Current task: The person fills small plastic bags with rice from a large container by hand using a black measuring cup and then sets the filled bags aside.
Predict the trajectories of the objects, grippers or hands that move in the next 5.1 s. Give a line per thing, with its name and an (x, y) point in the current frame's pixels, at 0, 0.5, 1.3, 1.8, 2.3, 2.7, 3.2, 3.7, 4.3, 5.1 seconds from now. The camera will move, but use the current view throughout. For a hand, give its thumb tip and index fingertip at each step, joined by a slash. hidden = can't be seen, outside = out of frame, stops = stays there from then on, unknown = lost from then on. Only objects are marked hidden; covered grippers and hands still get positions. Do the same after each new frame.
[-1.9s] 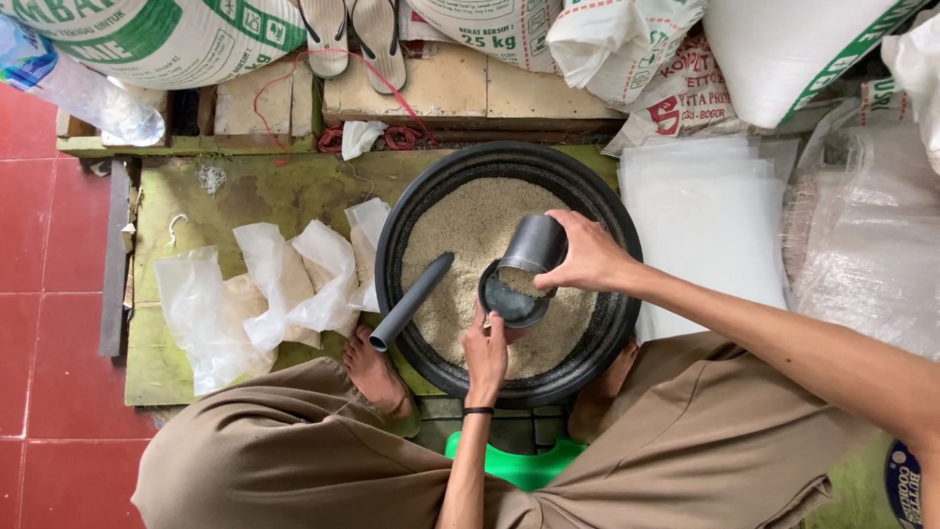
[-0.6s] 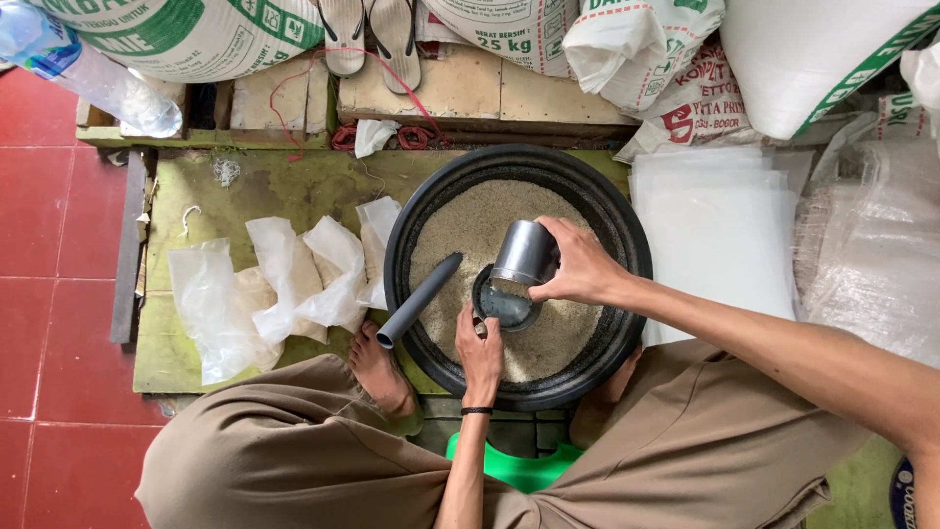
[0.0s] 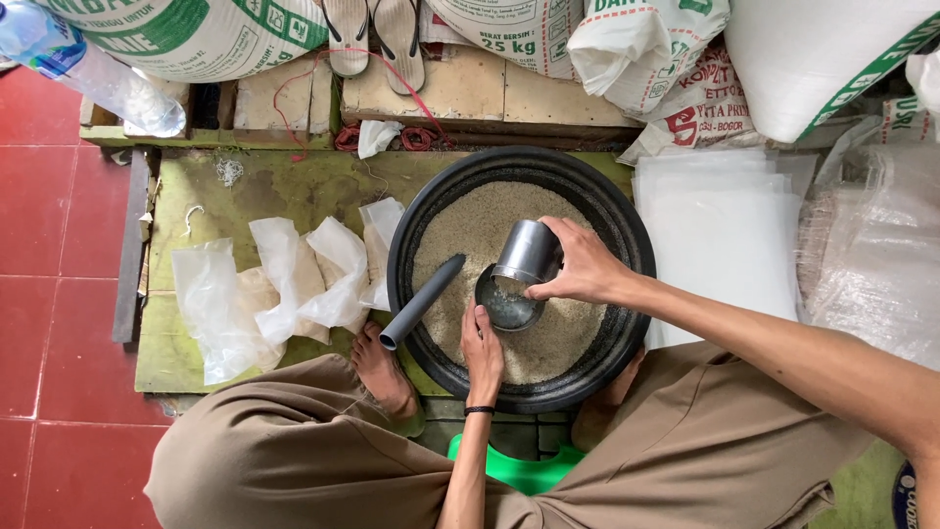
left hand: (477, 308)/(475, 295) (480, 312)/(477, 303) (474, 310)/(478, 309) (475, 309)/(480, 309) stops

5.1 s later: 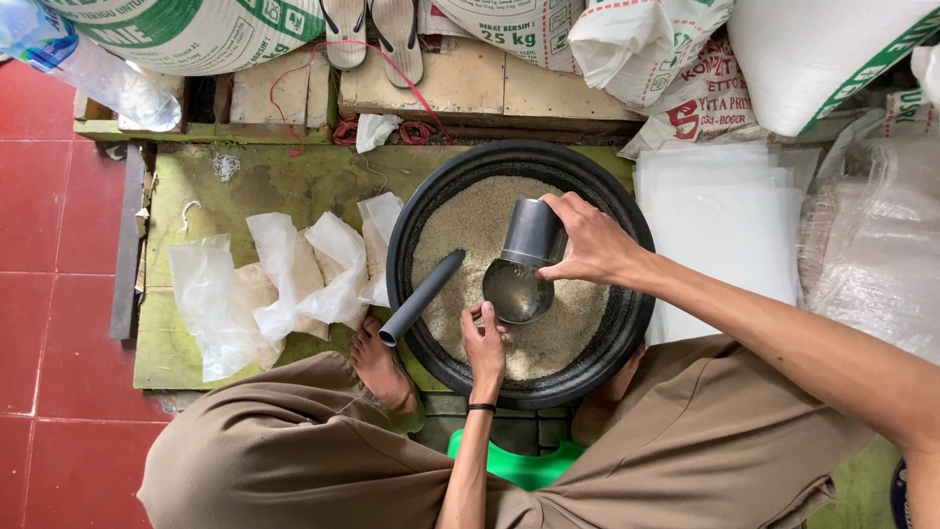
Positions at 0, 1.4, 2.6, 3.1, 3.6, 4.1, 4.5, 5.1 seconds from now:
dark gray plastic measuring cup: (533, 234) (531, 254) (529, 245) (526, 236) stops
right hand: (541, 278)/(542, 204) (550, 296)/(533, 224) (547, 283)/(532, 213) (540, 276)/(530, 205) stops

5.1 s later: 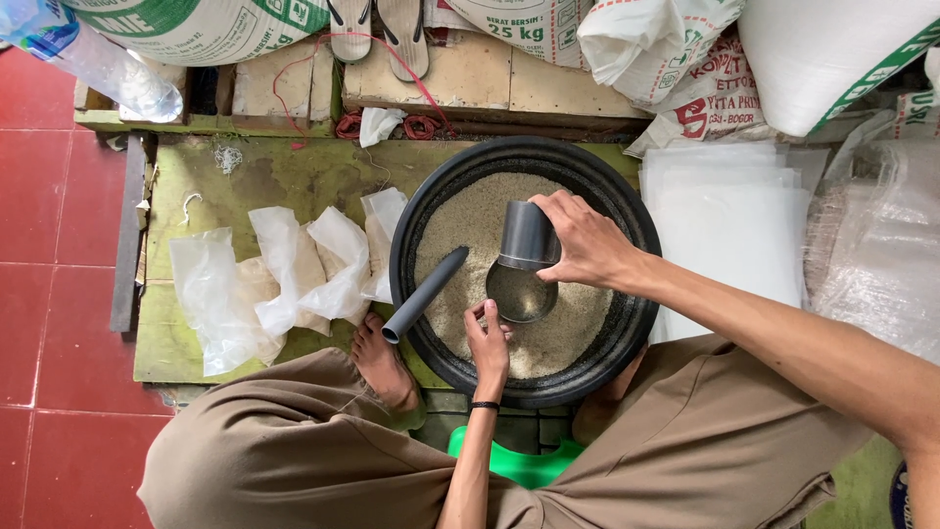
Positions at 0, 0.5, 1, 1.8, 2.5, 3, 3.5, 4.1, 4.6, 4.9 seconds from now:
left hand: (489, 301)/(489, 306) (489, 301)/(489, 306) (489, 301)/(489, 306) (490, 302)/(489, 306) (490, 301)/(489, 306) (490, 303)/(489, 306) (521, 355)/(522, 331) (535, 322)/(503, 293) (540, 340)/(515, 324) (498, 340)/(468, 329)

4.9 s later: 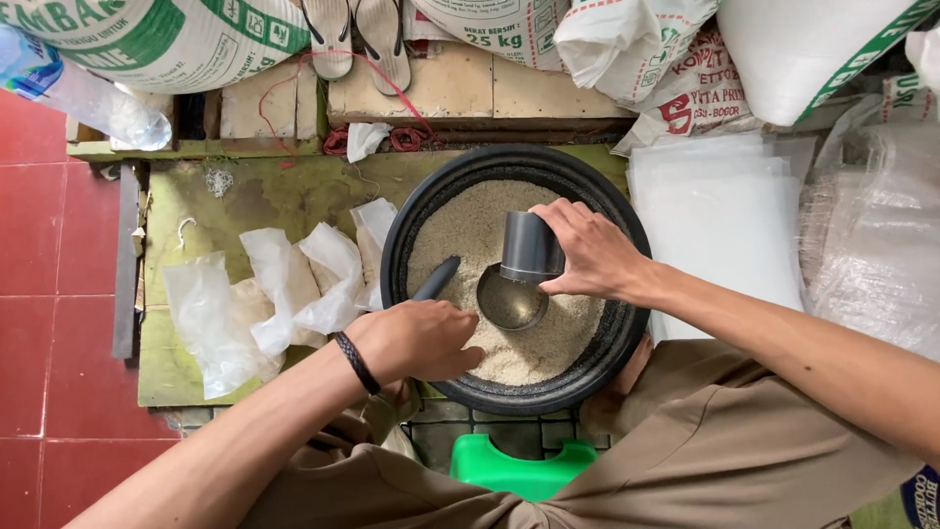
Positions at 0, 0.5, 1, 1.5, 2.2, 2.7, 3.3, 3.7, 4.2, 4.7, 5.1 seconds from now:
dark gray plastic measuring cup: (530, 247) (526, 249) (512, 250) (503, 252) (500, 255) (500, 255) (512, 254) (516, 257) (510, 258) (500, 263) (495, 273)
left hand: (487, 350)/(459, 340) (487, 347)/(453, 345) (467, 354)/(431, 361) (463, 344)/(423, 361) (474, 325)/(434, 336) (476, 326)/(440, 330) (480, 322)/(440, 331) (482, 322)/(446, 329) (472, 322)/(451, 323) (466, 321)/(446, 322) (464, 321)/(441, 321)
right hand: (547, 289)/(534, 216) (543, 288)/(526, 217) (531, 287)/(512, 217) (526, 288)/(502, 219) (522, 287)/(495, 220) (525, 288)/(496, 222) (537, 288)/(508, 222) (542, 290)/(511, 225) (538, 293)/(505, 228) (528, 296)/(492, 235) (522, 308)/(486, 248)

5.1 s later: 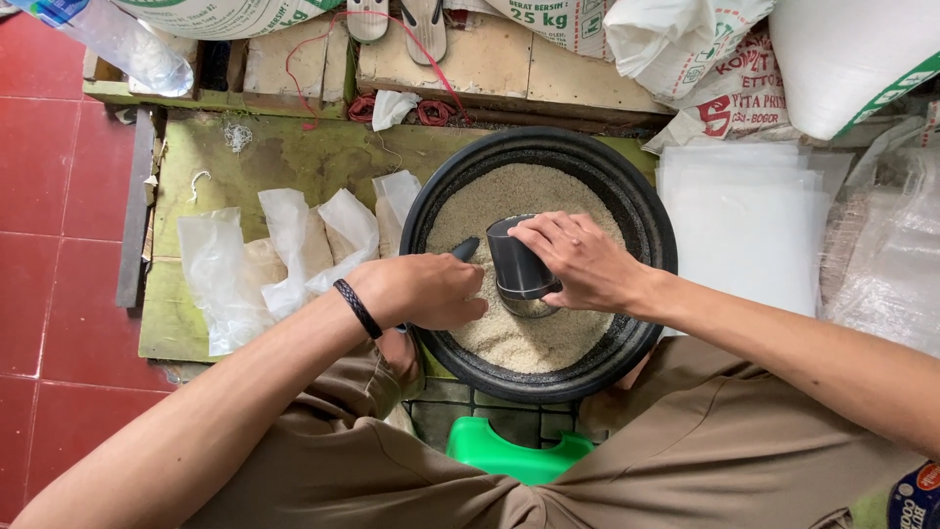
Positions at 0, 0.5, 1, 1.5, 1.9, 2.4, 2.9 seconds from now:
dark gray plastic measuring cup: (521, 257) (522, 273) (527, 257) (520, 259) (525, 257) (593, 224) (593, 264)
right hand: (544, 295)/(516, 230) (549, 310)/(516, 249) (551, 298)/(525, 234) (543, 294)/(515, 241) (550, 290)/(522, 234) (607, 258)/(593, 198) (599, 301)/(602, 244)

